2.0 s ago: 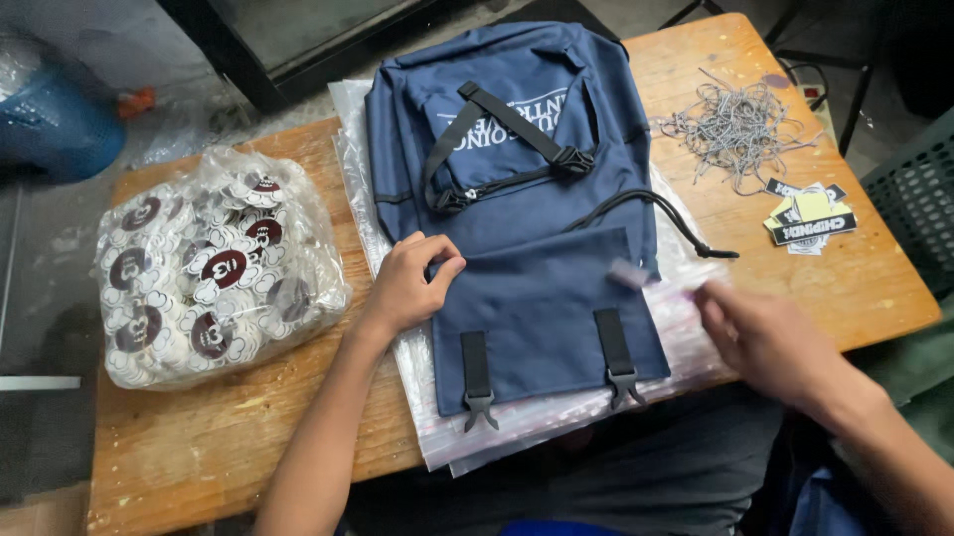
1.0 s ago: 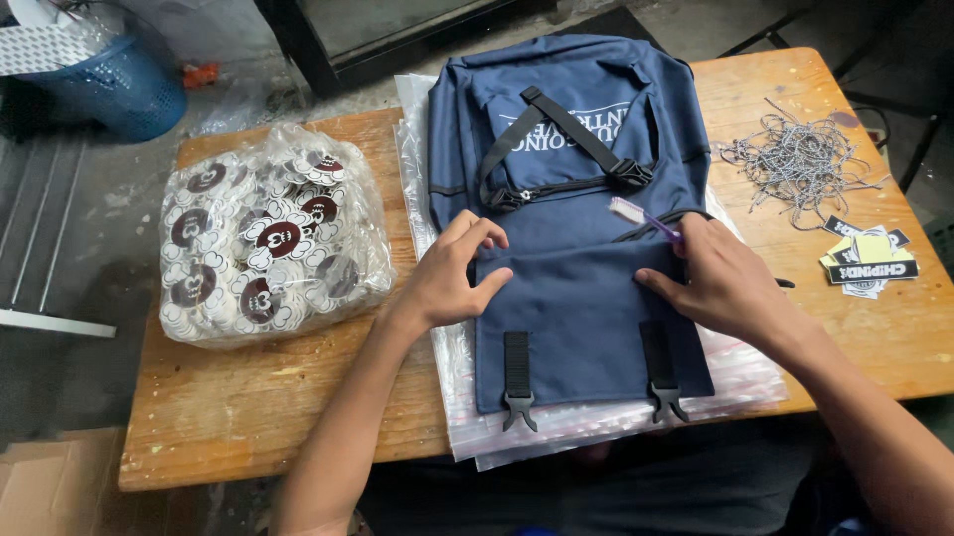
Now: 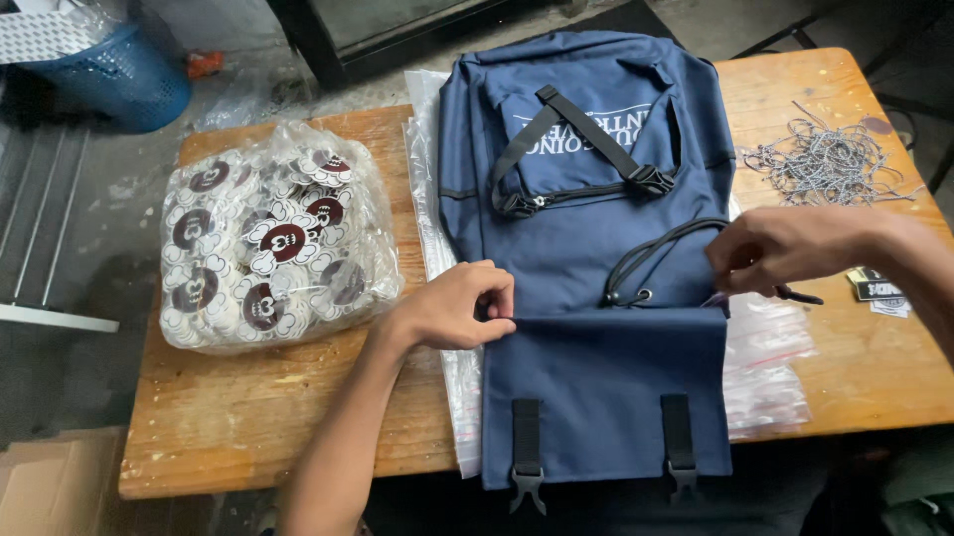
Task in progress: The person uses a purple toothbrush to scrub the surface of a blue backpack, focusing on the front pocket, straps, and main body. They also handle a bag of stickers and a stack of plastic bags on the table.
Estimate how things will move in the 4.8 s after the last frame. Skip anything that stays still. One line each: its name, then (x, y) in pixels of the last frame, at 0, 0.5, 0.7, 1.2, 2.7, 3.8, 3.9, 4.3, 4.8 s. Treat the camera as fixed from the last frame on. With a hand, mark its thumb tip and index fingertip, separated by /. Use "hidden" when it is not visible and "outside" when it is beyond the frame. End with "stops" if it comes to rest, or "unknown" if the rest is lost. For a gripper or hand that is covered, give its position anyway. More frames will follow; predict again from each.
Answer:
purple toothbrush: (718, 296) (715, 291) (678, 280) (585, 266) stops
blue backpack: (590, 241) (591, 241) (591, 237) (539, 228) stops
clear bag of stickers: (279, 241) (279, 241) (279, 241) (279, 241) (267, 240) (153, 282) (153, 282) (153, 282) (211, 260)
stack of skull stickers: hidden hidden hidden hidden hidden (235, 263) (276, 331) (316, 397) (319, 396)
left hand: (506, 326)/(496, 323) (513, 329)/(497, 324) (513, 331)/(498, 325) (482, 309)/(466, 295) (216, 277)/(195, 256) (122, 340)/(134, 318) (148, 380)/(165, 359) (199, 405)/(204, 389) (198, 340)/(126, 308)
right hand: (728, 288)/(749, 297) (704, 305)/(703, 312) (703, 287)/(694, 282) (599, 235)/(605, 201) (254, 243)/(282, 207) (175, 290)/(207, 255) (242, 350)/(267, 320) (293, 410)/(298, 362) (236, 263)/(252, 245)

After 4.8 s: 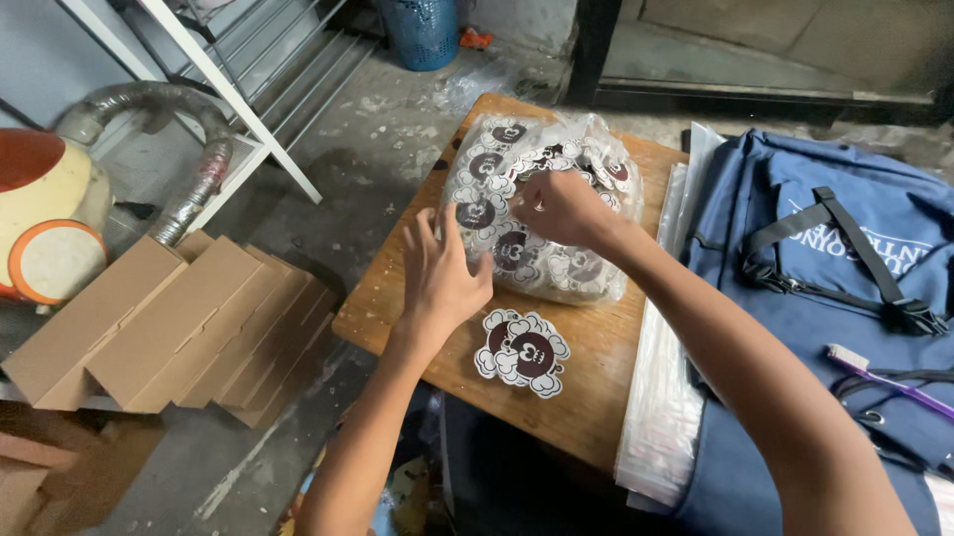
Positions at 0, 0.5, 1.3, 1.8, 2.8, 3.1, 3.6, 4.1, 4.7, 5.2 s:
clear bag of stickers: (543, 205) (538, 203) (538, 218) (533, 204) (544, 200) (535, 180) (524, 164) stops
stack of skull stickers: hidden hidden (546, 150) (423, 303) (441, 312) stops
left hand: (482, 257)/(453, 207) (484, 272)/(459, 209) (483, 238)/(455, 205) (426, 329)/(388, 307) (483, 270)/(443, 207) (472, 245)/(442, 188) (463, 276)/(438, 256) (421, 260)/(429, 240) (441, 347)/(411, 282) (670, 377)/(666, 335)
right hand: (515, 213)/(527, 205) (509, 250)/(538, 238) (534, 144)/(552, 141) (410, 303)/(432, 289) (565, 303)/(600, 223) (551, 278)/(578, 209) (540, 256)/(572, 189) (472, 281)/(475, 250) (491, 294)/(497, 277) (917, 362)/outside

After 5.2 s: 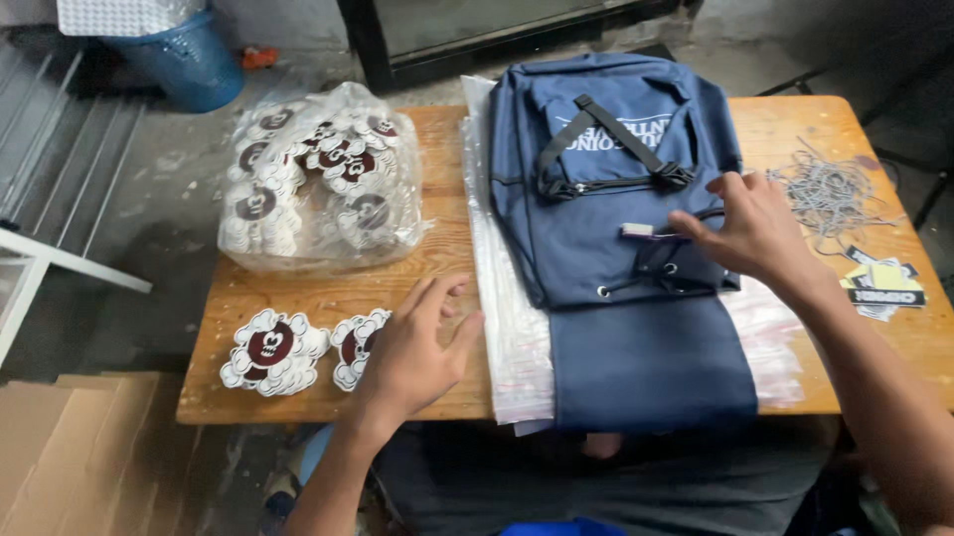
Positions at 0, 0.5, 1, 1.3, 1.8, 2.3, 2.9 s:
purple toothbrush: (671, 234) (687, 219) (696, 189) (707, 183) (731, 160) (746, 160) (736, 182)
blue backpack: (623, 220) (640, 219) (644, 214) (652, 213) (662, 205) (664, 209) (661, 217)
left hand: (478, 320)/(468, 285) (508, 270)/(475, 250) (518, 265)/(506, 260) (513, 264)/(503, 252) (516, 248)/(500, 238) (525, 233)/(518, 237) (536, 237)/(515, 236)
right hand: (673, 218)/(712, 192) (672, 222)/(744, 223) (699, 205)/(729, 200) (718, 198)/(732, 199) (725, 188)/(731, 173) (737, 185)/(755, 186) (725, 207)/(739, 188)

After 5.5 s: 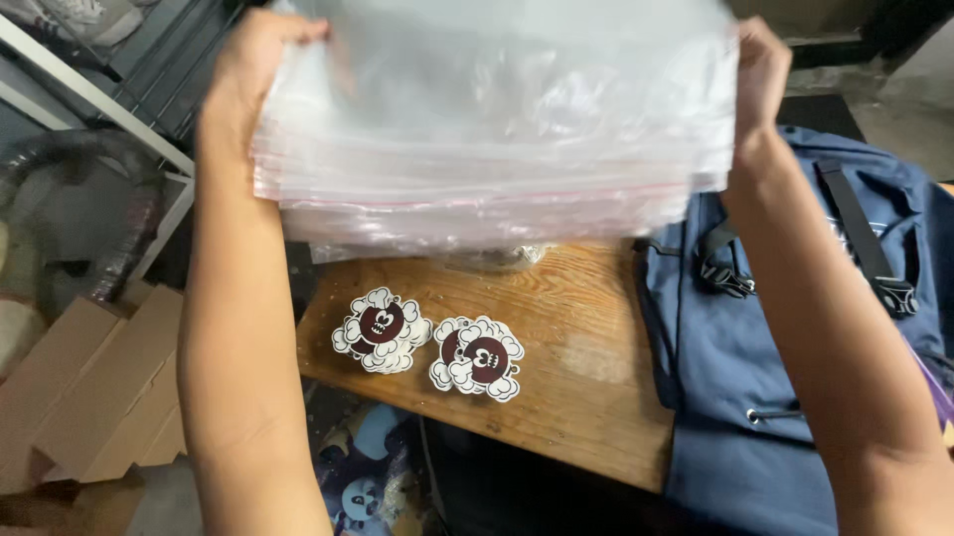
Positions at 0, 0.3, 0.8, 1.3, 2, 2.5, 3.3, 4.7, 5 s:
purple toothbrush: (939, 395) (939, 395) (939, 395) (939, 395) (939, 395) (939, 395) (919, 333) (863, 366) (881, 333)
blue backpack: (797, 335) (797, 335) (797, 335) (797, 335) (797, 335) (795, 322) (770, 315) (766, 316) (762, 316)
stack of clear plastic bags: (492, 127) (466, 183) (451, 180) (457, 187) (442, 186) stops
left hand: (322, 25)/(328, 35) (345, 120)/(332, 124) (335, 110)/(309, 102) (355, 188)/(311, 154) (535, 309)/(523, 263) (722, 345)/(670, 281) (733, 294)/(741, 272) (719, 288)/(736, 271) (724, 257)/(715, 255)
right hand: (720, 30)/(729, 54) (579, 128)/(589, 127) (550, 167)/(579, 159) (549, 198)/(582, 156) (759, 252)/(785, 242) (902, 400)/(938, 395) (876, 388)/(888, 375) (857, 396)/(837, 368) (850, 370)/(840, 353)

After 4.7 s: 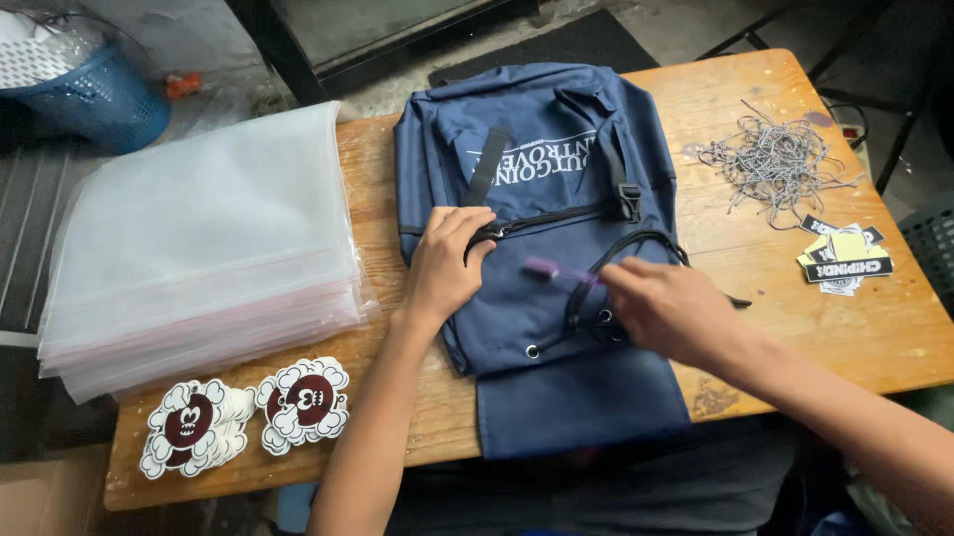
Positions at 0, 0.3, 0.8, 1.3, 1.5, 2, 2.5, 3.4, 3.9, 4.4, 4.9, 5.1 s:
purple toothbrush: (581, 275) (582, 241) (653, 202) (637, 199) (633, 235) (533, 376) (577, 332) (732, 251) (645, 275) (676, 234) (661, 279) (683, 277)
left hand: (492, 243)/(497, 222) (483, 213)/(478, 214) (473, 210)/(471, 215) (483, 214)/(474, 220) (497, 227)/(483, 220) (487, 247)/(496, 221) (513, 261)/(493, 222) (534, 270)/(514, 220) (674, 331)/(631, 279) (670, 325)/(633, 278) (620, 283)/(630, 229) (606, 272)/(645, 248)
right hand: (627, 291)/(604, 273) (613, 272)/(600, 260) (690, 237)/(662, 212) (662, 230)/(646, 216) (662, 266)/(654, 259) (573, 374)/(564, 369) (618, 353)/(594, 343) (714, 293)/(729, 285) (674, 285)/(672, 290) (689, 264)/(676, 261) (685, 307)/(678, 281) (709, 301)/(702, 284)

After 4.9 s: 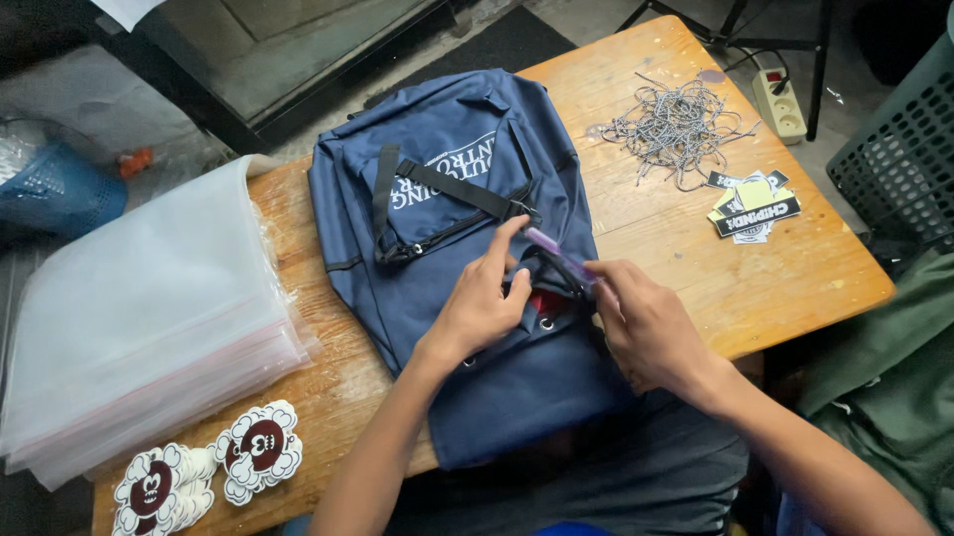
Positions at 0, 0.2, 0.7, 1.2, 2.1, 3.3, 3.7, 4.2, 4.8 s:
purple toothbrush: (572, 265) (588, 259) (628, 181) (599, 158) (402, 326) (402, 305) (407, 389) (370, 300) (606, 204)
left hand: (521, 277)/(524, 225) (510, 269)/(540, 240) (511, 281)/(511, 279) (522, 291)/(524, 283) (352, 280)/(317, 252) (373, 281)/(372, 283) (383, 284)/(374, 286) (386, 284)/(377, 285) (355, 343)/(373, 309)
right hand: (594, 288)/(585, 264) (610, 279)/(601, 263) (648, 206)/(649, 197) (624, 177)/(618, 175) (414, 366)/(433, 325) (426, 310)/(434, 302) (434, 358)/(419, 357) (410, 314)/(389, 314) (573, 241)/(619, 235)

